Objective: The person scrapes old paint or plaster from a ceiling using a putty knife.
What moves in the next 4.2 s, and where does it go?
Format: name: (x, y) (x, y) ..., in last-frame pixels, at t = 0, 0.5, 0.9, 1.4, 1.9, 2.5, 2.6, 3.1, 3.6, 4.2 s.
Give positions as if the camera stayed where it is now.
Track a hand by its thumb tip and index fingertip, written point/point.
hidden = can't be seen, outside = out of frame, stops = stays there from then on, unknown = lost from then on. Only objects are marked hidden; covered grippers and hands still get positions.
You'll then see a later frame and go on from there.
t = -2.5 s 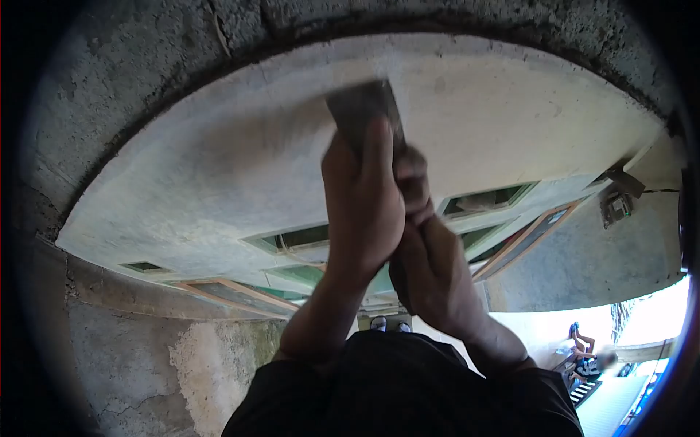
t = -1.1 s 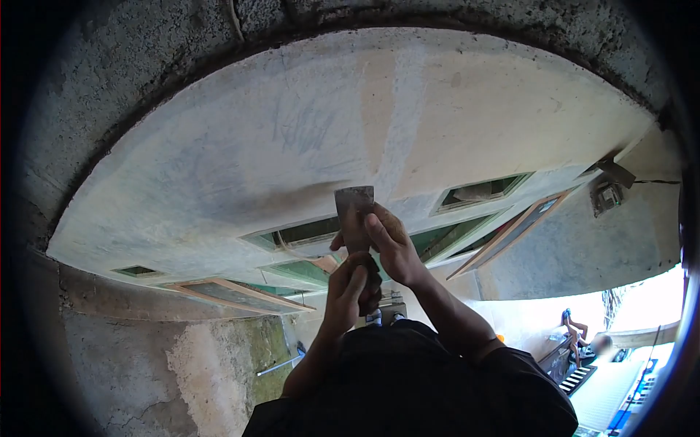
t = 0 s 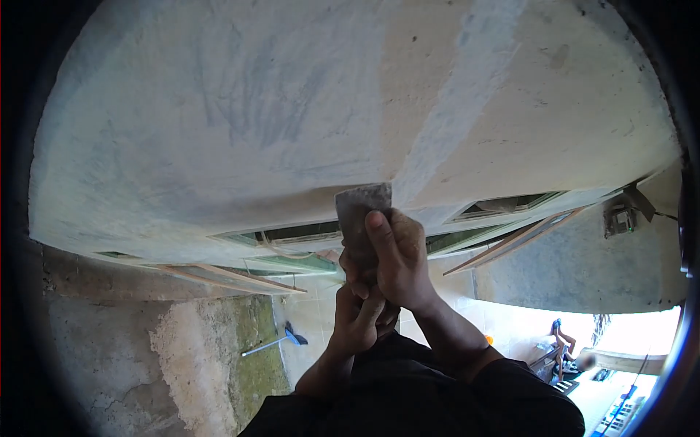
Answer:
right hand: (378, 208)/(358, 239) (377, 207)/(358, 232) (373, 208)/(356, 229) (375, 208)/(359, 231) (366, 215)/(350, 237) (328, 213)/(347, 247) (326, 217)/(349, 249) (351, 201)/(350, 239) (379, 196)/(348, 225) (382, 188)/(347, 224)

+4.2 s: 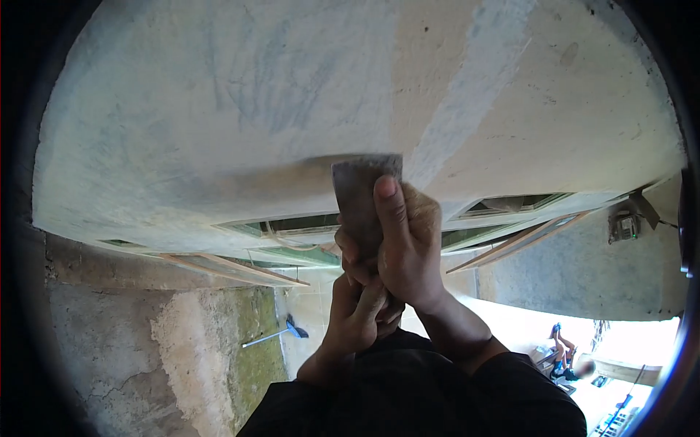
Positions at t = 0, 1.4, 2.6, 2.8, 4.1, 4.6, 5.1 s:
metal putty knife: (366, 229) (372, 226) (386, 189) (372, 234) (371, 239) (372, 237) (376, 231)
left hand: (377, 276)/(391, 286) (383, 274)/(394, 291) (401, 262)/(418, 271) (381, 294)/(397, 267) (375, 290)/(390, 274) (375, 289)/(388, 280) (378, 289)/(387, 290)
right hand: (389, 179)/(353, 215) (396, 158)/(357, 212) (441, 80)/(366, 168) (406, 154)/(363, 210) (392, 181)/(368, 225) (397, 175)/(366, 214) (392, 180)/(365, 202)

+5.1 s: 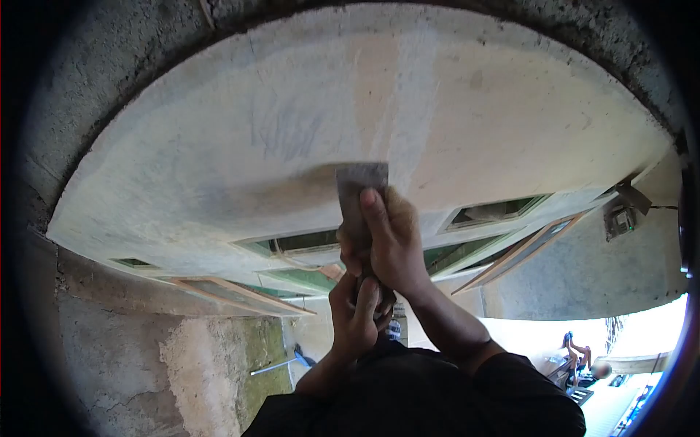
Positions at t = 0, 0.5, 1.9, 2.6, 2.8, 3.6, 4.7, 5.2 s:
metal putty knife: (362, 232) (360, 229) (362, 220) (360, 217) (358, 224) (357, 225) (371, 202) (367, 200)
left hand: (369, 281)/(377, 284) (366, 282)/(377, 290) (373, 271)/(381, 272) (372, 274)/(380, 274) (370, 274)/(378, 274) (373, 275)/(379, 271) (390, 270)/(398, 255) (390, 262)/(396, 250)
right hand: (368, 190)/(352, 209) (370, 181)/(351, 209) (373, 173)/(353, 204) (368, 175)/(349, 208) (365, 175)/(348, 206) (371, 178)/(350, 202) (387, 150)/(365, 198) (376, 138)/(365, 197)

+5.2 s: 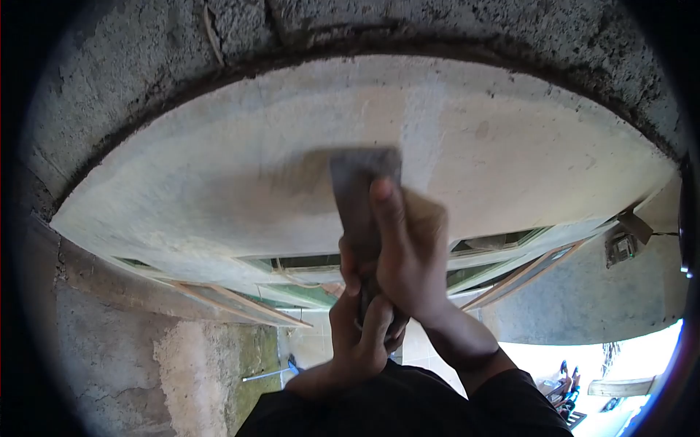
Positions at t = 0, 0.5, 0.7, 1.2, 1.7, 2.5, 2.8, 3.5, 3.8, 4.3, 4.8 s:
metal putty knife: (366, 238) (361, 269) (360, 277) (347, 256) (349, 252) (348, 253) (348, 255) (348, 261) (348, 258) (352, 245) (352, 224)
left hand: (385, 295)/(392, 284) (378, 316)/(384, 298) (369, 317)/(376, 300) (361, 307)/(369, 303) (366, 304)/(373, 293) (363, 300)/(373, 294) (362, 303)/(370, 301) (363, 305)/(371, 305) (363, 300)/(375, 299) (373, 302)/(380, 296) (372, 285)/(383, 276)
right hand: (378, 183)/(364, 238) (372, 234)/(362, 259) (367, 240)/(353, 261) (352, 226)/(338, 243) (357, 222)/(338, 243) (351, 213)/(339, 236) (350, 215)/(341, 237) (353, 218)/(339, 241) (354, 207)/(340, 243) (360, 199)/(344, 225) (357, 168)/(339, 213)

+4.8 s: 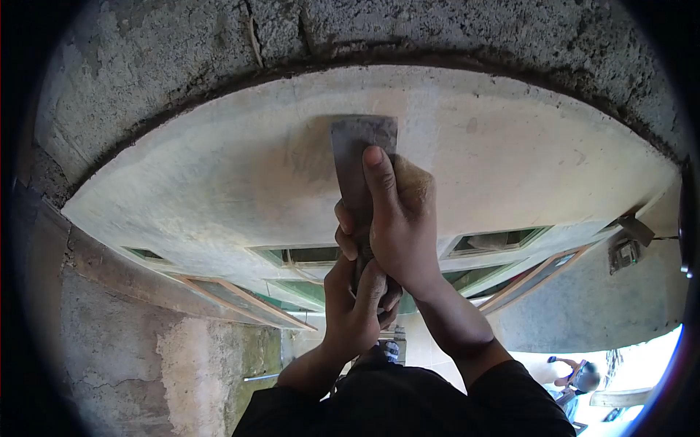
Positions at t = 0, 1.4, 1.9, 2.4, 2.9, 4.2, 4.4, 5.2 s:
metal putty knife: (363, 204) (363, 235) (359, 228) (359, 236) (365, 221) (360, 229) (352, 235) (351, 219)
left hand: (379, 261)/(388, 255) (376, 280)/(383, 281) (372, 282)/(382, 271) (373, 285)/(380, 277) (377, 279)/(385, 272) (369, 281)/(378, 282) (368, 284)/(374, 280) (370, 277)/(376, 267)
right hand: (368, 154)/(352, 194) (371, 198)/(359, 222) (367, 189)/(353, 216) (368, 195)/(354, 222) (387, 165)/(364, 204) (364, 196)/(349, 224) (355, 197)/(344, 226) (359, 169)/(349, 206)

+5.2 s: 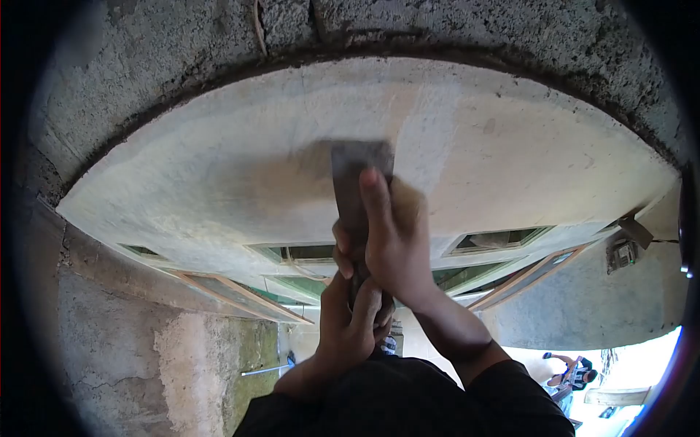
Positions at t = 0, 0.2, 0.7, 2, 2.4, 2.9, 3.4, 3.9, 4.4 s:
metal putty knife: (359, 221) (358, 229) (366, 212) (353, 236) (358, 225) (360, 222) (355, 221) (351, 213) (349, 218)
left hand: (377, 280)/(383, 269) (376, 283)/(382, 274) (378, 269)/(392, 262) (344, 305)/(358, 297) (360, 292)/(371, 289) (359, 288)/(368, 286) (363, 289)/(372, 279) (361, 291)/(371, 272) (362, 294)/(368, 279)
right hand: (370, 168)/(357, 207) (368, 172)/(353, 206) (377, 149)/(359, 205) (368, 193)/(329, 218) (369, 176)/(334, 219) (373, 169)/(335, 213) (372, 160)/(334, 204) (363, 154)/(329, 198) (358, 168)/(327, 205)

